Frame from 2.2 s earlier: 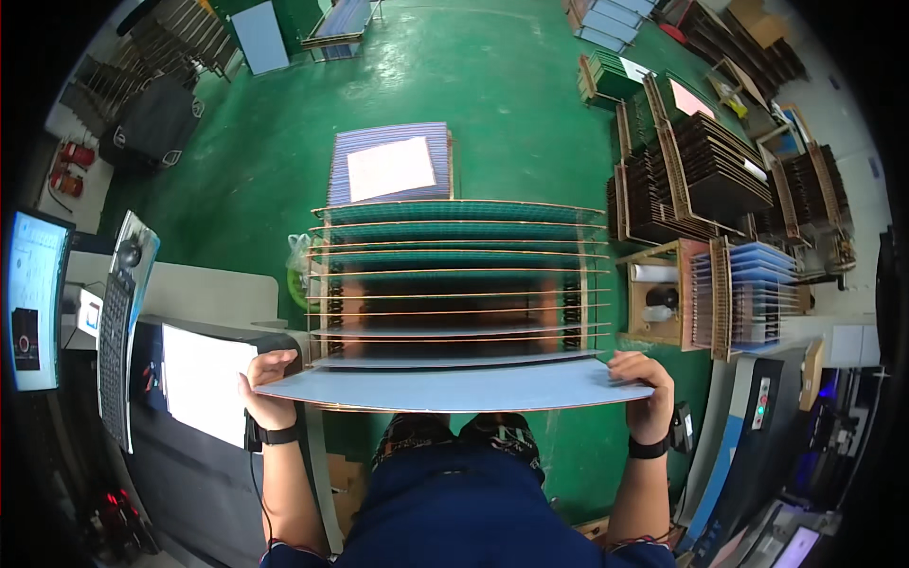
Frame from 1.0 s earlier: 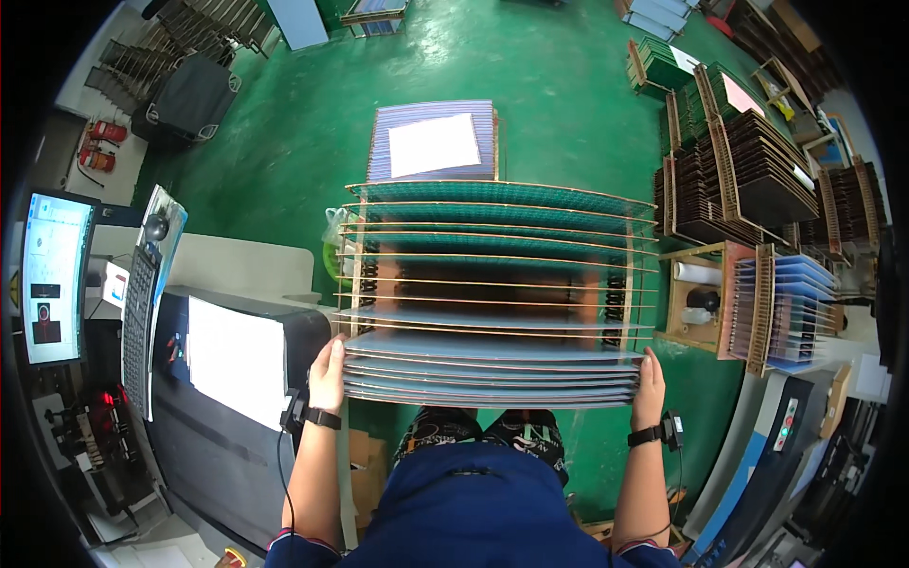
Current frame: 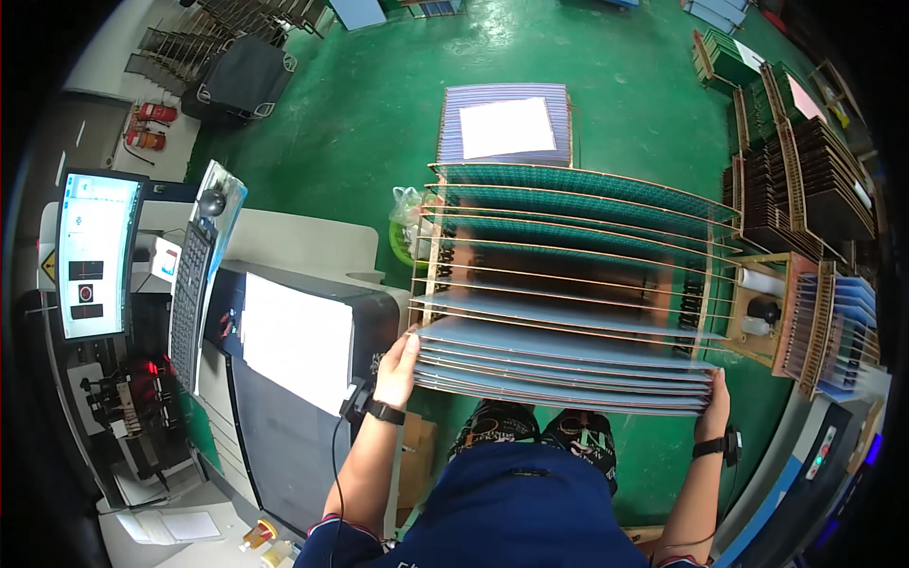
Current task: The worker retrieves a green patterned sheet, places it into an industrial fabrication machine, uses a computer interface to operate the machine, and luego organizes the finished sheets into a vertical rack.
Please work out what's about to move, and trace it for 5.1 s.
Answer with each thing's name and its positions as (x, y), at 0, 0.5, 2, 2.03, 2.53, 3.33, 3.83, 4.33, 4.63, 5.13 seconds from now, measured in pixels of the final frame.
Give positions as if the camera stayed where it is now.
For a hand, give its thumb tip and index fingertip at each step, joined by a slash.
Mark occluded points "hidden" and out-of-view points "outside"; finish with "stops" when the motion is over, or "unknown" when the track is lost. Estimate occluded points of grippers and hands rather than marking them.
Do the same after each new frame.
left hand: (414, 339)/(417, 329) (419, 324)/(409, 307) (704, 467)/(701, 455) (711, 469)/(708, 457) (747, 500)/(746, 491) (780, 531)/(778, 527) (814, 505)/(814, 501) (822, 500)/(819, 499) (822, 499)/(817, 501) (804, 519)/(802, 514)
right hand: (721, 374)/(703, 369) (715, 391)/(706, 382) (612, 561)/(608, 559) (619, 565)/(616, 563) outside outside/(762, 567) (792, 549)/(792, 547) (805, 539)/(806, 536) (787, 567)/(790, 562) outside

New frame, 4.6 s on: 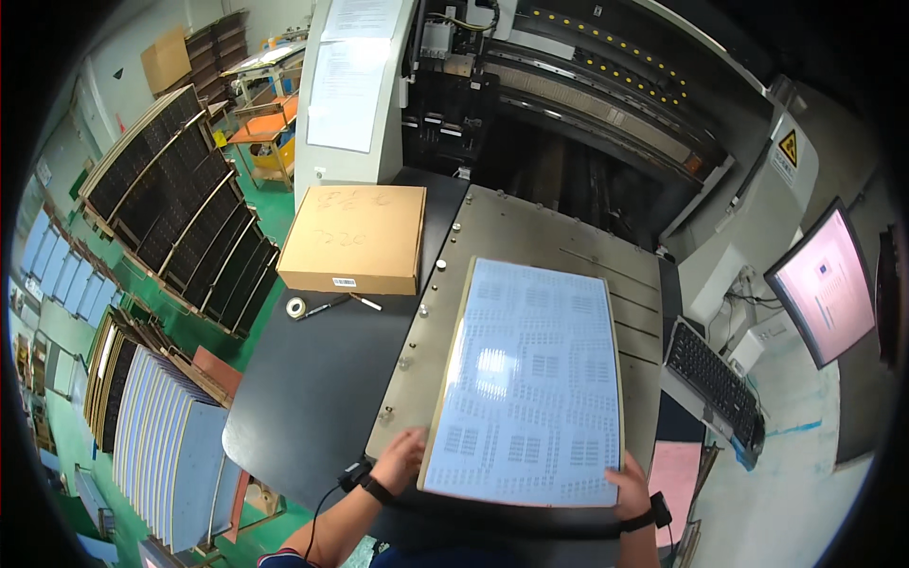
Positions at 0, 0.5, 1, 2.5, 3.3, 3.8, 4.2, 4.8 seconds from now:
light blue patterned circuit panel: (528, 381) (557, 455) (605, 532) (540, 379) (508, 293) stops
left hand: (415, 431)/(430, 433) (449, 481)/(448, 475) (418, 429)/(418, 412) (433, 434)/(445, 429) (461, 405)/(456, 378) (460, 402)/(456, 375) (459, 415)/(449, 386) (413, 535)/(405, 516)
right hand: (607, 471)/(605, 445) (602, 501)/(604, 480) (648, 531)/(648, 495) (614, 464)/(602, 456) (535, 416)/(552, 399) (534, 486)/(547, 462) (540, 506)/(550, 482) (556, 539)/(563, 526)

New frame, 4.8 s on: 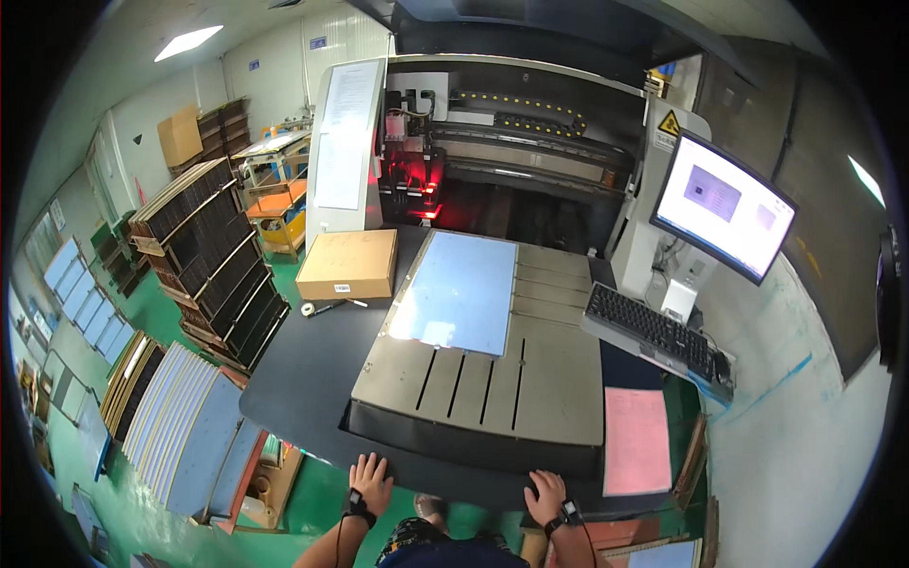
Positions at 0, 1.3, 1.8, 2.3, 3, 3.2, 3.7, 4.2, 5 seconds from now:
left hand: (390, 481)/(382, 460) outside outside unknown
right hand: (528, 489)/(533, 476) outside outside outside unknown

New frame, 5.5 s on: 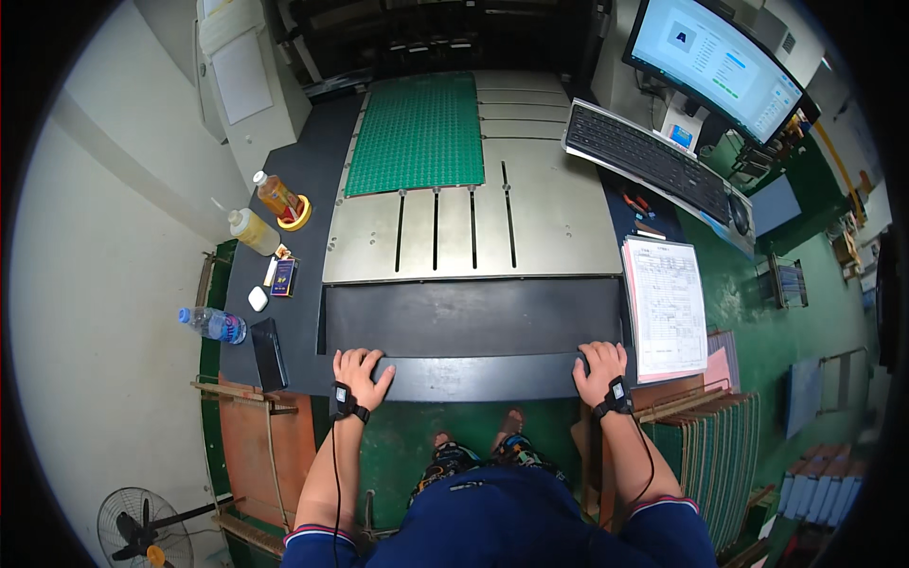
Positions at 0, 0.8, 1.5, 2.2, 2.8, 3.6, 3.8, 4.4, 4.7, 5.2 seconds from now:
left hand: (392, 370)/(380, 355) (391, 369)/(379, 356) (411, 450)/(408, 450) (389, 433)/(390, 433) (380, 435)/(382, 435) (382, 432)/(384, 433) (380, 430)/(383, 431) (385, 429)/(387, 427) (409, 418)/(411, 413) (369, 388)/(349, 368)
right hand: (581, 362)/(585, 348) (580, 363)/(585, 348) (569, 443)/(572, 446) (547, 440)/(551, 439) (555, 435)/(557, 436) (549, 437)/(548, 436) (550, 434)/(549, 433) (553, 428)/(552, 424) (564, 366)/(563, 362) (497, 182)/(495, 177)

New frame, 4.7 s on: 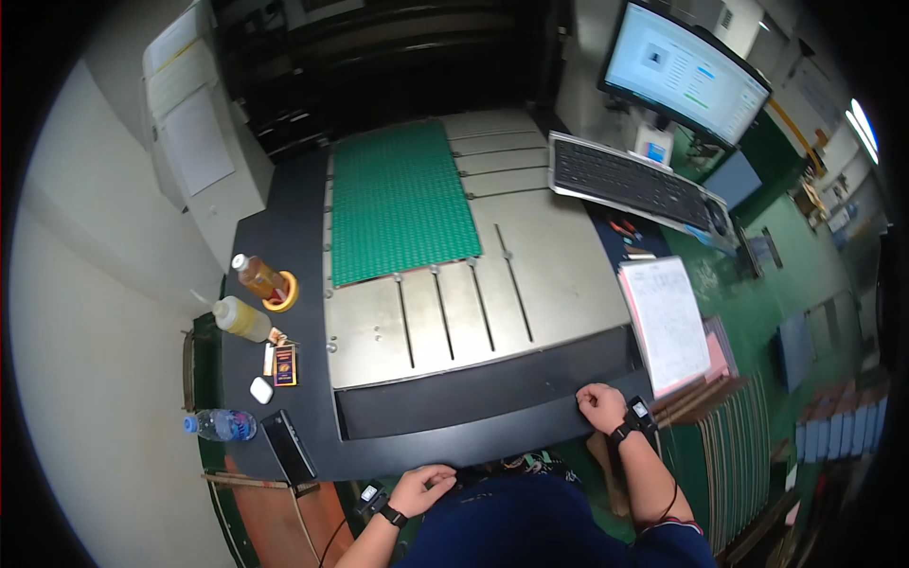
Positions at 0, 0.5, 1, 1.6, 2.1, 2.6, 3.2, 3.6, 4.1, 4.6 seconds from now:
green circuit panel with pale blue back: (402, 202) (402, 202) (408, 216) (511, 348) (736, 366) (782, 535) (771, 492) (741, 484) (733, 489) (733, 490)
left hand: (451, 483)/(450, 476) (400, 461)/(374, 444) (390, 440)/(376, 435) (456, 469)/(458, 456) (596, 516)/(598, 499) (729, 499)/(729, 486) (779, 386)/(776, 412) (746, 367)/(740, 394) (731, 365)/(725, 391) (738, 368)/(729, 392)
right hand: (585, 399)/(583, 395) (490, 232)/(486, 226) (491, 265)/(482, 252) (614, 442)/(618, 407) outside/(733, 542) unknown

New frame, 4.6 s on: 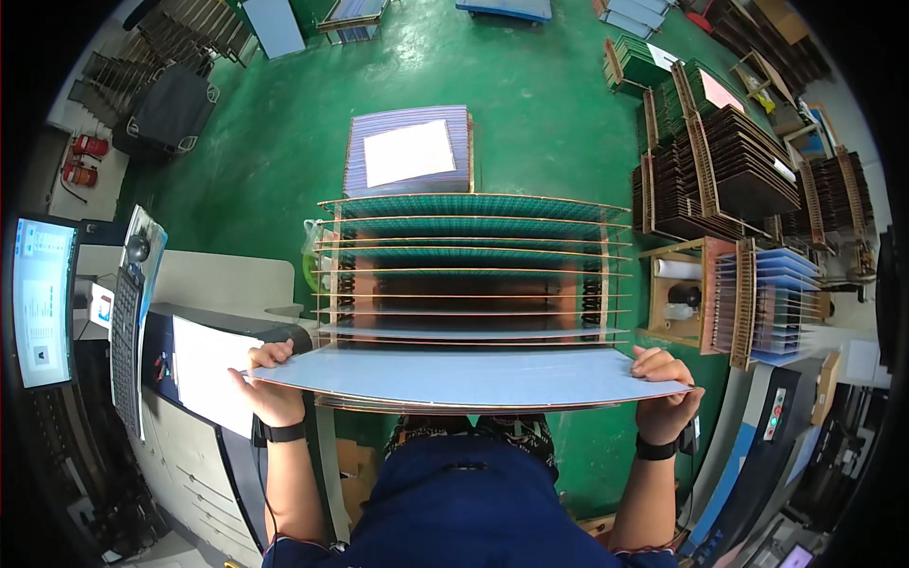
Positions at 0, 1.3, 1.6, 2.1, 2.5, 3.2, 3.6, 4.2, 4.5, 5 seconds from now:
green circuit panel with pale blue back: (469, 378) (466, 332) (466, 332) (466, 332) (466, 332) hidden hidden hidden hidden hidden
left hand: (226, 368)/(267, 370) (317, 351)/(314, 342) (321, 348)/(322, 345) (322, 350)/(323, 347) (319, 344)/(322, 342) (334, 359)/(329, 351) (334, 352)/(329, 347) (389, 366)/(379, 356) (614, 431)/(611, 422) (518, 428)/(514, 427)
right hand: (702, 390)/(649, 382) (631, 355)/(634, 345) (625, 353)/(617, 349) (627, 349)/(621, 353) (623, 353)/(616, 350) (632, 353)/(618, 348) (630, 350)/(615, 349) (622, 362)/(615, 359) (612, 390)/(605, 390) (652, 378)/(643, 375)

